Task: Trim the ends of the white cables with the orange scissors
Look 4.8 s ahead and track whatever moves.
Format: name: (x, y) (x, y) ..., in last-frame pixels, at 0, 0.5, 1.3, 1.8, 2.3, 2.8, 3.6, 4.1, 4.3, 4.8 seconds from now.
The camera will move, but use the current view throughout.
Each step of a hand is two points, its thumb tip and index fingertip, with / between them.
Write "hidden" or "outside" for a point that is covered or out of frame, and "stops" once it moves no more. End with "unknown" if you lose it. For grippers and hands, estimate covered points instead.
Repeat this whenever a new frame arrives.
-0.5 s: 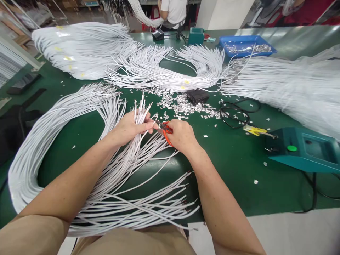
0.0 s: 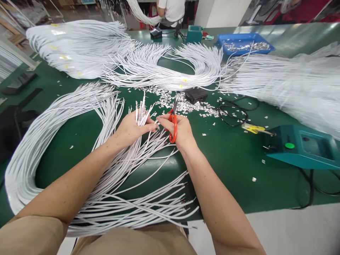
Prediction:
orange scissors: (173, 123) (173, 123) (165, 125) (164, 125) (164, 124) (175, 121) (170, 119) (149, 143) (143, 147) (147, 182)
bunch of white cables: (135, 144) (135, 143) (134, 143) (134, 143) (134, 142) (134, 142) (134, 141) (130, 140) (124, 142) (124, 153)
left hand: (158, 126)/(151, 121) (158, 128)/(150, 122) (156, 125)/(156, 114) (156, 125)/(155, 114) (156, 125)/(154, 114) (156, 126)/(154, 114) (150, 127)/(150, 120) (147, 123)/(143, 118) (138, 119)/(136, 112) (135, 130)/(137, 124)
right hand: (159, 118)/(158, 118) (159, 116)/(158, 120) (164, 124)/(164, 126) (168, 121)/(169, 125) (170, 120)/(170, 125) (162, 116)/(162, 120) (171, 116)/(167, 120) (153, 132)/(149, 136) (146, 147)/(147, 149) (152, 181)/(155, 184)

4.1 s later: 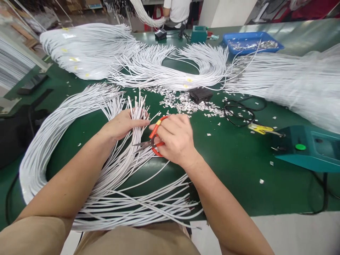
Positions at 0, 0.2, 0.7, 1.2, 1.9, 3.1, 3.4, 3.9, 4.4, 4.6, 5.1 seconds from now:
orange scissors: (154, 142) (148, 146) (152, 181) (149, 161) (168, 140) (157, 140) (157, 140) (162, 138) (163, 135) (163, 134) (164, 131)
bunch of white cables: (135, 139) (129, 140) (129, 151) (126, 148) (127, 157) (129, 154) (129, 154) (128, 154) (129, 155) (130, 155) (126, 152)
left hand: (152, 122)/(148, 117) (143, 117)/(142, 111) (140, 129)/(142, 123) (133, 122)/(137, 112) (145, 143)/(142, 135) unknown
right hand: (158, 131)/(154, 135) (150, 146)/(151, 147) (156, 180)/(159, 183) (140, 162)/(147, 166) (151, 136)/(154, 140) (152, 140)/(159, 145) (153, 140)/(159, 145) (150, 136)/(153, 139) (149, 132)/(149, 134) (149, 130)/(151, 136) (164, 129)/(165, 133)

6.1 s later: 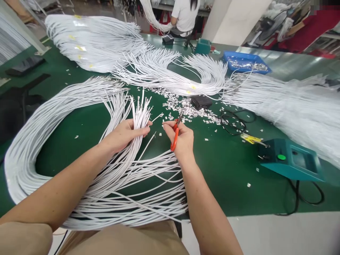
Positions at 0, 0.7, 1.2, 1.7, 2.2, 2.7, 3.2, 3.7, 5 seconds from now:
orange scissors: (176, 132) (173, 133) (163, 134) (164, 134) (178, 132) (177, 131) (178, 130) (177, 131) (166, 133)
bunch of white cables: (134, 147) (138, 145) (137, 146) (138, 146) (140, 147) (141, 147) (143, 146) (143, 146) (138, 147)
left hand: (151, 129)/(151, 124) (161, 131)/(154, 126) (159, 129)/(154, 125) (160, 128)/(153, 125) (162, 130)/(155, 126) (163, 132)/(156, 128) (163, 131)/(159, 128) (161, 133)/(157, 128) (161, 129)/(155, 125)
right hand: (165, 124)/(164, 125) (163, 126)/(163, 130) (162, 134)/(163, 138) (162, 133)/(164, 139) (167, 125)/(164, 126) (165, 125)/(163, 126) (169, 125)/(166, 127) (166, 125)/(164, 127) (164, 133)/(166, 138)

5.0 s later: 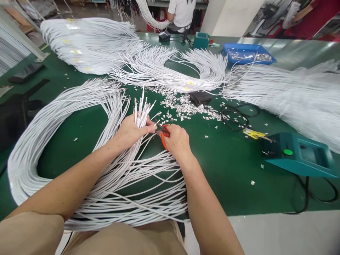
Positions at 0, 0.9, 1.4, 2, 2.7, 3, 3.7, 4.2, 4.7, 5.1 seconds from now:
orange scissors: (163, 132) (173, 128) (176, 127) (172, 128) (163, 132) (163, 132) (177, 128) stops
left hand: (157, 127)/(151, 124) (160, 132)/(155, 127) (159, 134)/(156, 126) (157, 125)/(152, 123) (156, 126)/(152, 122) (156, 126)/(152, 123) (159, 127)/(154, 124) (162, 130)/(153, 124) (160, 129)/(155, 125) (159, 132)/(156, 126)
right hand: (161, 131)/(164, 137) (163, 122)/(162, 124) (166, 120)/(164, 121) (160, 121)/(160, 124) (159, 131)/(163, 137) (161, 131)/(164, 137) (163, 122)/(162, 121) (164, 121)/(162, 122) (168, 121)/(166, 123) (165, 121)/(162, 122)

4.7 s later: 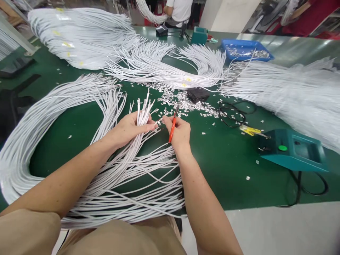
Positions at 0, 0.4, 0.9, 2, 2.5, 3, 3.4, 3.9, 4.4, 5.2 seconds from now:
orange scissors: (173, 124) (172, 124) (169, 130) (173, 124) (173, 125) (173, 124) (182, 123) (180, 121) (176, 123) (178, 123)
left hand: (156, 126)/(152, 121) (156, 128)/(152, 123) (154, 124)/(148, 118) (156, 125)/(151, 121) (158, 126)/(151, 122) (158, 123)/(154, 121) (160, 124)/(155, 123) (164, 119)/(160, 120) (167, 125)/(159, 120) (164, 128)/(157, 121)
right hand: (165, 117)/(163, 120) (162, 117)/(159, 118) (159, 123)/(159, 126) (160, 120)/(159, 120) (159, 120)/(158, 122) (165, 118)/(164, 122) (172, 112)/(169, 114) (168, 116)/(169, 110) (165, 116)/(165, 121) (166, 117)/(165, 121)

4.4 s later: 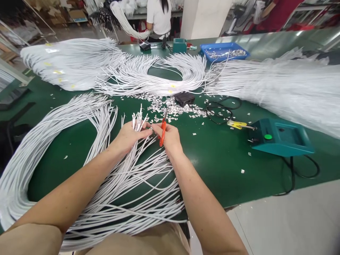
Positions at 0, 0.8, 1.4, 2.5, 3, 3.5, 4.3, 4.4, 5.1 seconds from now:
orange scissors: (163, 128) (164, 128) (157, 134) (165, 128) (165, 127) (164, 128) (158, 132) (158, 132) (163, 129)
left hand: (155, 132)/(147, 127) (153, 134)/(146, 129) (150, 131)/(144, 127) (151, 131)/(146, 128) (152, 133)/(146, 130) (152, 131)/(145, 128) (149, 128)/(150, 120) (149, 128)/(150, 121) (152, 131)/(152, 121)
right hand: (151, 123)/(153, 128) (153, 124)/(153, 128) (155, 133)/(159, 139) (152, 126)/(154, 127) (155, 123)/(156, 127) (151, 122)/(152, 126) (159, 130)/(159, 132) (159, 130)/(160, 134) (150, 124)/(151, 128)

